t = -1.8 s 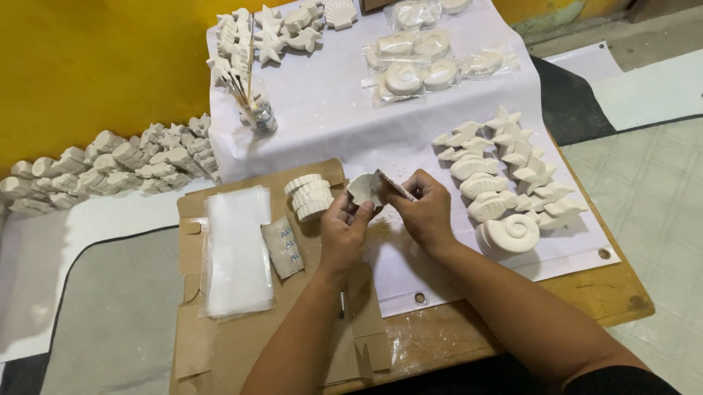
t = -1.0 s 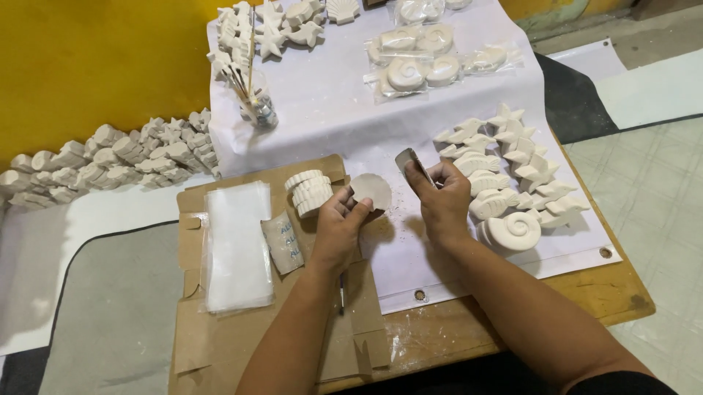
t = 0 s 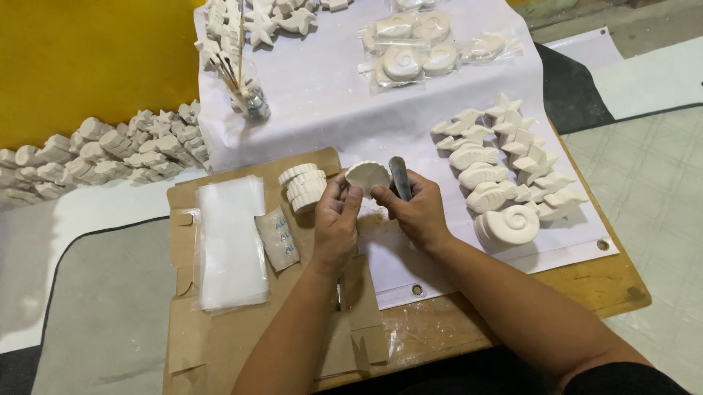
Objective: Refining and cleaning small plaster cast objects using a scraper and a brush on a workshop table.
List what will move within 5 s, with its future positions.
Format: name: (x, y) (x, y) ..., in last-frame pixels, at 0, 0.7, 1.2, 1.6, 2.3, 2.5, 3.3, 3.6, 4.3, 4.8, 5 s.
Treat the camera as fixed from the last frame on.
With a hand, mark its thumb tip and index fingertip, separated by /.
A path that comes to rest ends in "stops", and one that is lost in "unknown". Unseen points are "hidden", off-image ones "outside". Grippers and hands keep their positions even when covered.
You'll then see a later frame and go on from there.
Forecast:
white plaster scallop shell: (368, 177) (371, 200) (362, 193) (369, 200) (362, 198) (363, 196) (374, 204) (357, 189) (367, 199) (360, 197) (357, 195)
flat metal scraper: (401, 179) (401, 177) (391, 187) (400, 182) (389, 208) (393, 206) (415, 169) (406, 174) (389, 186) stops
left hand: (358, 187)/(357, 166) (367, 185)/(362, 193) (340, 179)/(356, 189) (354, 181)/(362, 179) (355, 188)/(362, 170) (355, 193)/(360, 167) (361, 196)/(368, 198) (354, 183)/(357, 179) (378, 204)/(370, 189) (367, 199)/(362, 185) (362, 195)/(357, 181)
right hand: (370, 188)/(384, 196) (378, 179)/(384, 195) (367, 196)/(375, 195) (372, 190)/(377, 191) (368, 207)/(373, 195) (372, 204)/(378, 192) (394, 171)/(391, 187) (389, 170)/(390, 184) (376, 184)/(385, 187) stops

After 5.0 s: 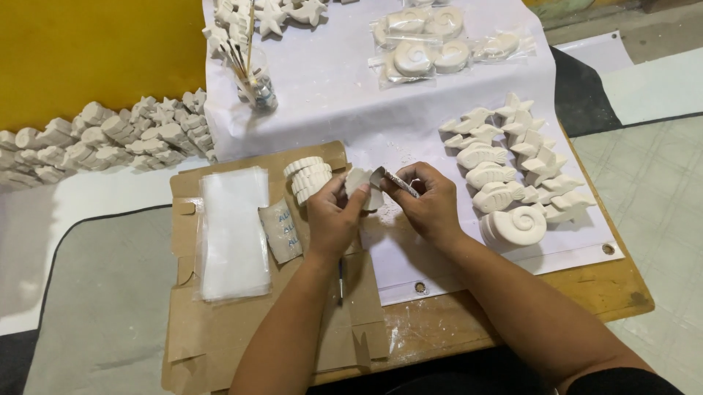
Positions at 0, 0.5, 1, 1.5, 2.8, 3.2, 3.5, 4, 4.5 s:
white plaster scallop shell: (364, 188) (373, 194) (374, 194) (365, 186) (363, 184) (360, 184) (363, 187) (287, 161) (308, 158)
flat metal scraper: (393, 181) (395, 180) (396, 178) (393, 180) (402, 156) (399, 171) (401, 165) (415, 154) (415, 154)
blue-handled paintbrush: (341, 279) (341, 279) (341, 279) (341, 279) (341, 279) (341, 279) (341, 279) (341, 279) (355, 233)
left hand: (369, 188)/(363, 174) (384, 199)/(379, 185) (388, 203)/(386, 188) (372, 189)/(370, 181) (367, 183)/(359, 167) (363, 184)/(357, 166) (368, 189)/(363, 172) (283, 163)/(273, 155) (311, 175)/(299, 152)
right hand: (382, 181)/(397, 185) (383, 181)/(398, 184) (382, 180)/(394, 184) (382, 181)/(396, 186) (407, 163)/(404, 152) (372, 180)/(385, 181) (376, 172)/(391, 172) (330, 246)/(352, 237) (373, 229)/(383, 239)

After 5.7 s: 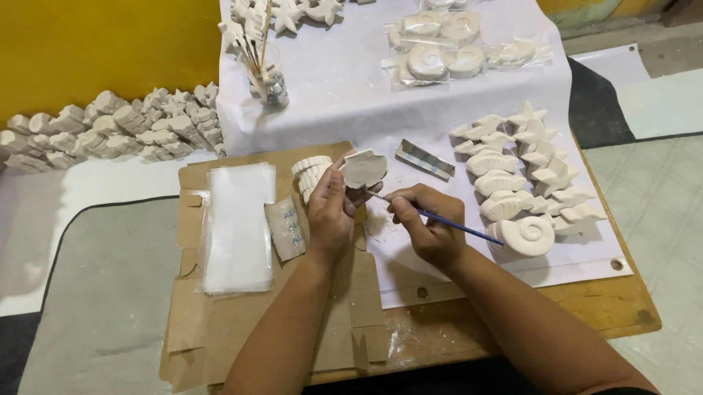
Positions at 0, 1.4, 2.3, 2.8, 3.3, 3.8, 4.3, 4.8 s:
white plaster scallop shell: (364, 169) (371, 174) (370, 181) (372, 182) (369, 185) (364, 182) (369, 181) (374, 184)
blue-handled paintbrush: (435, 217) (477, 207) (468, 226) (487, 209) (494, 210) (505, 216) (481, 224) (451, 240)
left hand: (334, 173)/(349, 151) (345, 176)/(360, 156) (376, 186)/(375, 172) (376, 186)/(375, 174) (376, 187)/(375, 176) (373, 185)/(370, 173) (375, 183)/(371, 172) (375, 186)/(375, 178)
right hand: (398, 197)/(388, 204) (425, 181)/(412, 185) (419, 199)/(407, 201) (441, 177)/(422, 181) (439, 177)/(419, 189) (433, 190)/(415, 199) (430, 193)/(412, 207) (411, 207)/(398, 217)

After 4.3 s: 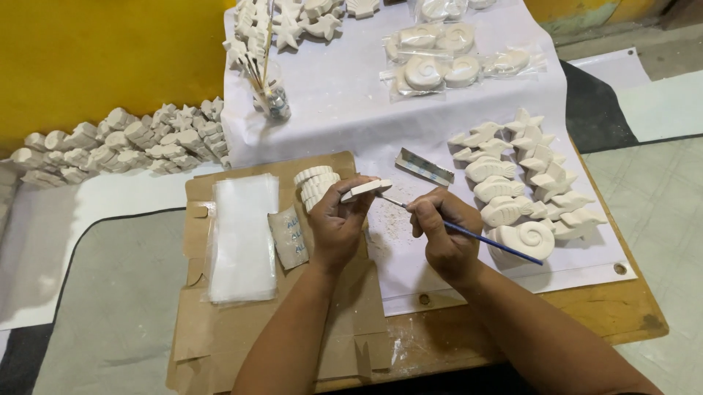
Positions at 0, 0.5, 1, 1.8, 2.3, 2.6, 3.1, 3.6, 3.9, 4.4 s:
blue-handled paintbrush: (458, 228) (445, 238) (436, 244) (446, 234) (445, 236) (449, 237) (450, 214) (449, 223) (451, 226) (447, 238)
right hand: (425, 200)/(408, 214) (407, 214)/(395, 224) (393, 221)/(385, 229) (411, 205)/(397, 218) (407, 208)/(394, 222) (405, 208)/(396, 228) (410, 199)/(402, 196) (405, 205)/(398, 199) (404, 217)/(395, 212) (405, 216)/(395, 213)

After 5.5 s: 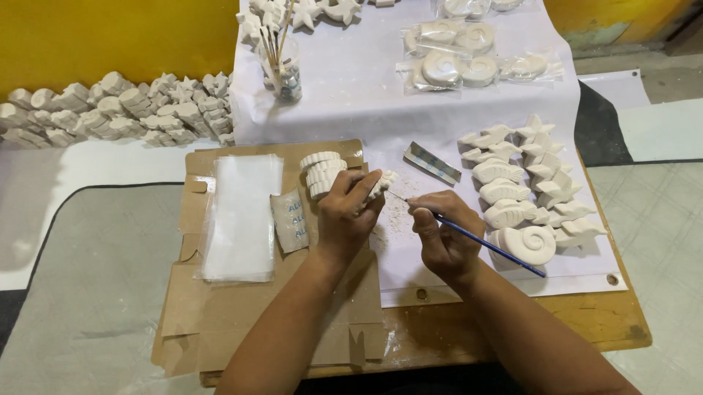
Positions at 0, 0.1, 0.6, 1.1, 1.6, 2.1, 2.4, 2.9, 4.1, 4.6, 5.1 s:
blue-handled paintbrush: (465, 233) (464, 231) (464, 230) (465, 228) (467, 230) (472, 222) (474, 227) (470, 217) (466, 219) (463, 228) (473, 223)

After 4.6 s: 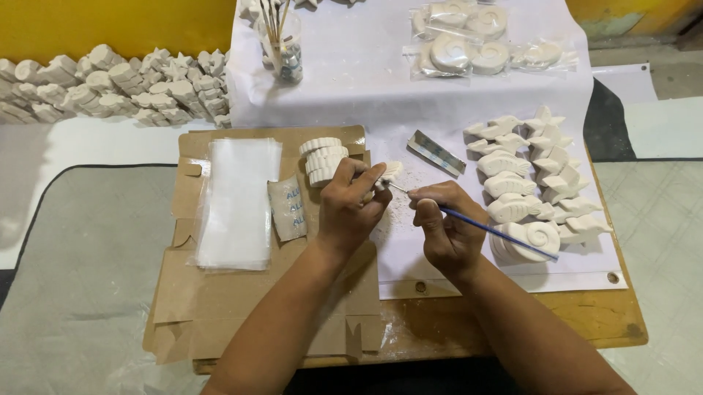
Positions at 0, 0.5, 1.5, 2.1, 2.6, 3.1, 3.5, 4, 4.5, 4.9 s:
white plaster scallop shell: (388, 174) (390, 174) (392, 175) (391, 172) (405, 171) (393, 159) (398, 164) (398, 163) (402, 167) (408, 172)
blue-handled paintbrush: (471, 222) (481, 217) (475, 208) (491, 224) (477, 201) (506, 204) (490, 202) (492, 208) stops
left hand: (379, 181)/(382, 168) (384, 182)/(384, 169) (386, 180)/(382, 173) (384, 179)/(381, 169) (375, 172)/(391, 155) (386, 169)/(392, 168) (393, 174)/(398, 172) (395, 175)/(400, 167) (400, 181)/(404, 180) (403, 183)/(406, 186)
right hand: (429, 200)/(412, 198) (432, 198)/(417, 200) (428, 193)/(414, 198) (461, 185)/(440, 173) (422, 178)/(427, 164) (470, 177)/(448, 160) (437, 187)/(425, 184) (445, 184)/(433, 180) (448, 181)/(437, 177) (438, 187)/(427, 192)

